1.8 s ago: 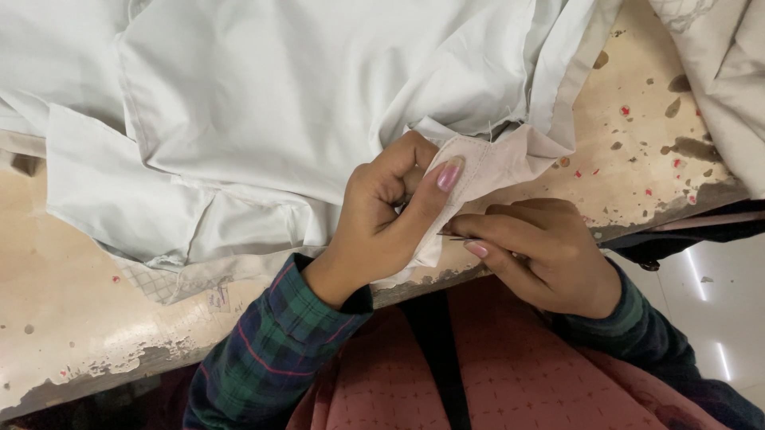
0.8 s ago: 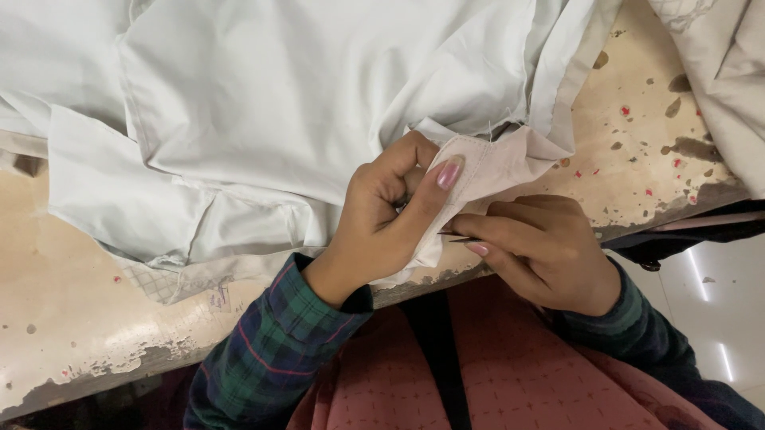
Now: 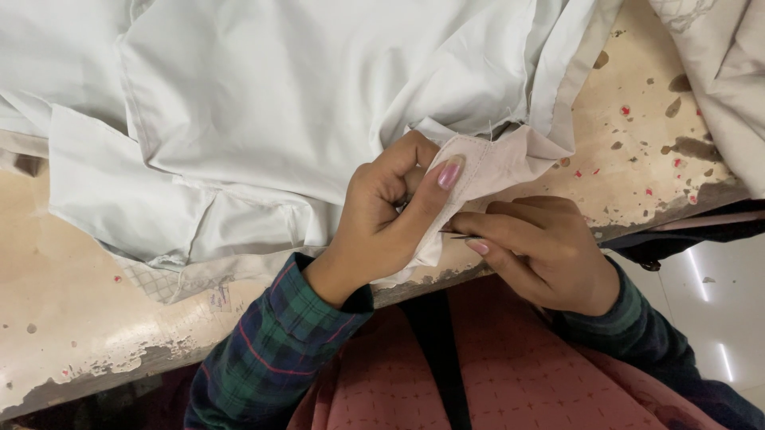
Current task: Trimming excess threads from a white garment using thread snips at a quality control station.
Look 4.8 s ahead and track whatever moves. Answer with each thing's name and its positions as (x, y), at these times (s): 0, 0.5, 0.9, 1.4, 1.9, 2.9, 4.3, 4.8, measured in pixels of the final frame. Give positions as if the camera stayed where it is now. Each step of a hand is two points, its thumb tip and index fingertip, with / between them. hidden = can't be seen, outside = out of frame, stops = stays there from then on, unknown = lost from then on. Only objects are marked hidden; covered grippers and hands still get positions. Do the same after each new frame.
white and beige garment: (335, 125) (334, 125) (333, 125) (334, 126) (334, 125) (340, 125) (306, 115) (306, 116)
green-handled thread snips: (473, 238) (472, 241) (542, 222) (527, 214) (510, 215) (616, 171) hidden hidden
left hand: (452, 168)/(431, 200) (457, 171)/(432, 202) (459, 170)/(436, 203) (443, 163)/(434, 202) (445, 163)/(434, 201) (454, 165)/(433, 205) (217, 289)/(218, 314) (318, 318)/(343, 261)
right hand: (479, 239)/(456, 219) (477, 240)/(457, 227) (491, 217)/(497, 197) (482, 210)/(496, 199) (476, 208)/(485, 203) (560, 175)/(569, 186) unknown

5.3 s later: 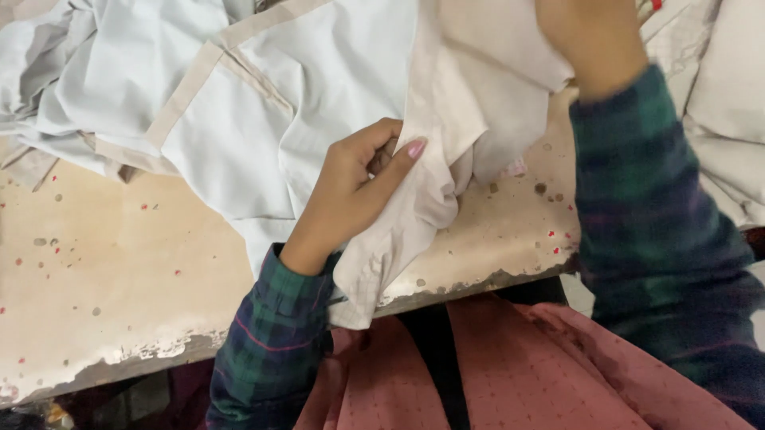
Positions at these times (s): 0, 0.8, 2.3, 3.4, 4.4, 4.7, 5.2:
green-handled thread snips: hidden (475, 178) (467, 175) (468, 174) (465, 180) (473, 156) (465, 182)
left hand: (419, 143)/(418, 164) (402, 155)/(397, 180) (404, 157)/(416, 154) (407, 160)/(420, 158) (408, 155)/(412, 183) (415, 160)/(433, 166) (408, 159)/(421, 170)
right hand: outside/(516, 38) (472, 182)/(454, 165) (457, 179)/(441, 178) (458, 178)/(449, 177) (459, 183)/(445, 186) (472, 160)/(446, 177) (458, 186)/(440, 182)

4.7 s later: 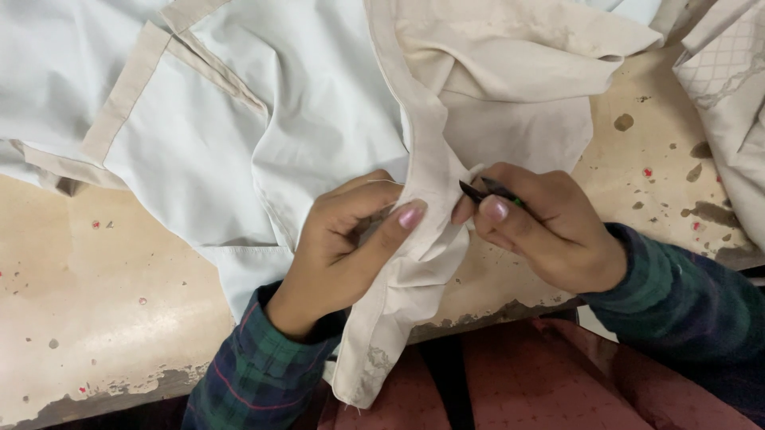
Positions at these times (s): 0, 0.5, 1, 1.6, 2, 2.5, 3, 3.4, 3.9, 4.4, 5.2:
green-handled thread snips: (493, 195) (478, 219) (479, 216) (462, 229) (450, 249) (470, 223) (469, 227) (469, 229) (538, 215) (523, 212) (573, 143)
left hand: (416, 206)/(439, 209) (408, 203)/(423, 213) (408, 203)/(423, 213) (416, 205)/(421, 228) (403, 195)/(416, 205) (408, 203)/(422, 207) (408, 204)/(420, 212) (412, 204)/(408, 234) (416, 209)/(424, 228) (434, 224)/(450, 229) (433, 210)/(423, 234)
right hand: (492, 205)/(455, 216) (470, 226)/(445, 214) (470, 224)/(447, 214) (464, 235)/(450, 217) (462, 259)/(437, 241) (463, 233)/(436, 224) (460, 235)/(431, 229) (458, 236)/(432, 230) (488, 219)/(480, 198) (461, 207)/(470, 200) (555, 126)/(554, 120)

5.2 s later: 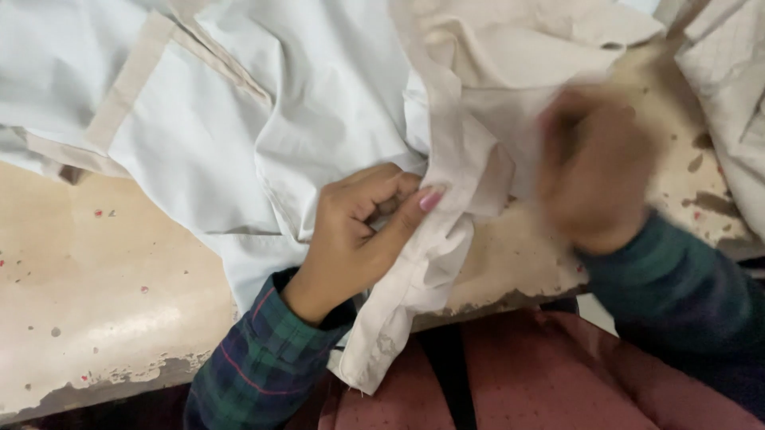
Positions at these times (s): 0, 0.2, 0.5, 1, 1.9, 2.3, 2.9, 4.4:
green-handled thread snips: (571, 134) (690, 73) (489, 218) (469, 210) (472, 211) (470, 211) (462, 209) (458, 217)
left hand: (434, 194)/(424, 219) (429, 190)/(404, 223) (430, 196)/(422, 206) (419, 195)/(420, 189) (417, 193)/(419, 191) (416, 192)/(418, 193) (416, 192)/(420, 189) (420, 193)/(411, 213)
right hand: (554, 116)/(553, 111) (651, 82)/(631, 84) (496, 234)/(465, 219) (476, 226)/(447, 207) (475, 226)/(448, 206) (472, 224)/(446, 203) (469, 222)/(443, 195) (472, 224)/(444, 201)

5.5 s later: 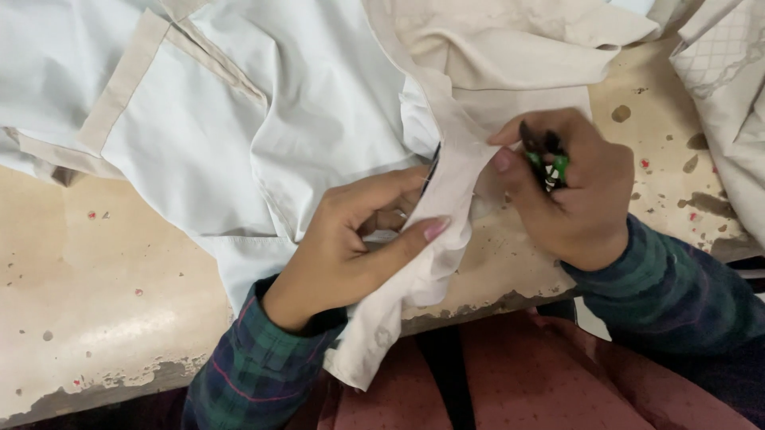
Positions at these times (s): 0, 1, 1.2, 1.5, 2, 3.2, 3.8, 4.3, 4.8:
green-handled thread snips: (544, 155) (460, 219) (460, 220) (460, 219) (531, 176) (464, 216) (477, 214) (494, 248) (499, 228)
left hand: (443, 226)/(456, 180) (414, 194)/(420, 198) (414, 194)/(403, 212) (416, 196)/(416, 206) (430, 202)/(444, 191) (418, 202)/(439, 184) (422, 198)/(415, 230) (431, 208)/(432, 236) (438, 213)/(441, 225)
right hand: (502, 150)/(512, 138) (466, 230)/(447, 217) (465, 231)/(449, 218) (465, 230)/(446, 213) (524, 190)/(510, 183) (472, 225)/(450, 210) (476, 224)/(452, 210) (454, 235)/(449, 217) (480, 213)/(479, 225)

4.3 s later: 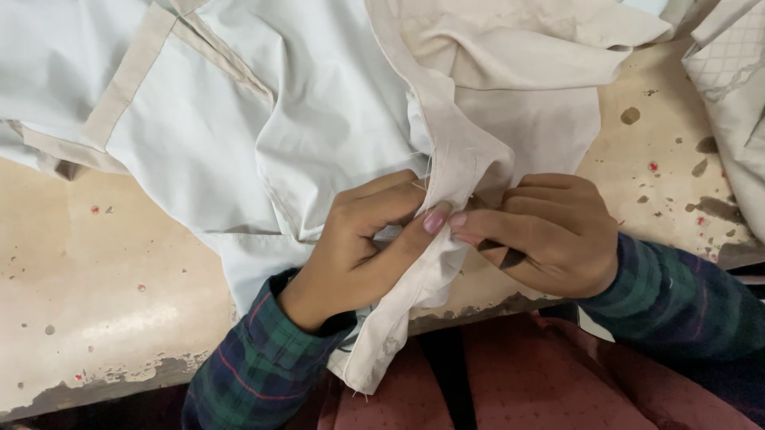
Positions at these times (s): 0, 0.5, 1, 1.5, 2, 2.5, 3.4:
green-handled thread snips: (502, 251) (506, 231) (526, 217) (532, 201) (484, 213) stops
left hand: (440, 210)/(440, 238) (447, 215)/(449, 227) (434, 199)/(426, 229) (431, 213)/(438, 151) (424, 212)/(431, 149) stops
right hand: (461, 237)/(457, 219) (487, 214)/(486, 227) (458, 248)/(473, 209) (523, 210)/(486, 202) (479, 222)/(458, 211) stops

